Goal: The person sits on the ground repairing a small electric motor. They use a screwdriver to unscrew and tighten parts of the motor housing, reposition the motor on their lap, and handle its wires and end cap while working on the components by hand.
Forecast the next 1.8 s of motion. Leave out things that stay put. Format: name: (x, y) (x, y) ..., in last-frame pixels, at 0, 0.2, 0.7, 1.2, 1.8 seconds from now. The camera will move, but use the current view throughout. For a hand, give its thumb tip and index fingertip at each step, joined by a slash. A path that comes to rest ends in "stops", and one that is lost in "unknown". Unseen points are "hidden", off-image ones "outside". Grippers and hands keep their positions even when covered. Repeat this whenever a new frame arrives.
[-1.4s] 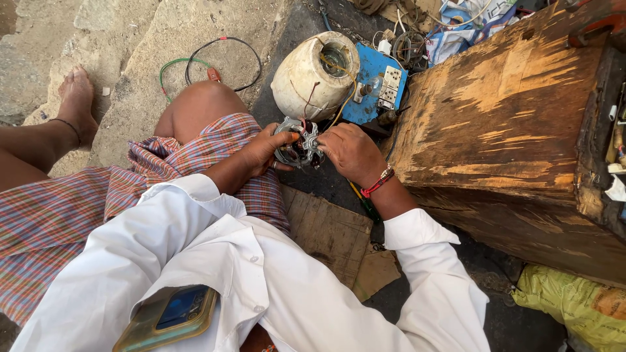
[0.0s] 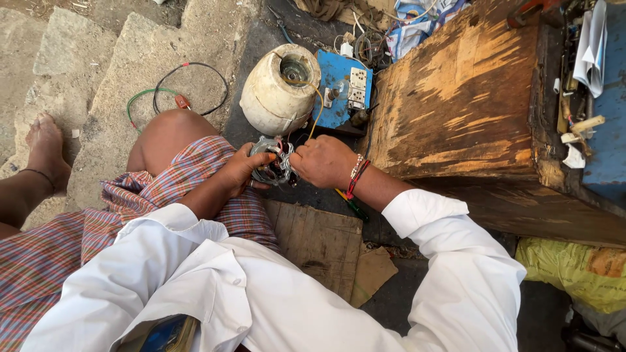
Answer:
small grey metal electric motor with wires: (273, 162) (271, 160) (268, 159) (262, 155) (269, 156)
left hand: (272, 155)/(266, 148) (271, 155)/(264, 147) (268, 156)/(261, 147) (255, 148)/(257, 142) (262, 151)/(259, 144)
right hand: (296, 167)/(307, 163) (294, 167)/(306, 164) (289, 165)/(300, 163) (330, 162)/(330, 158) (321, 179)/(326, 170)

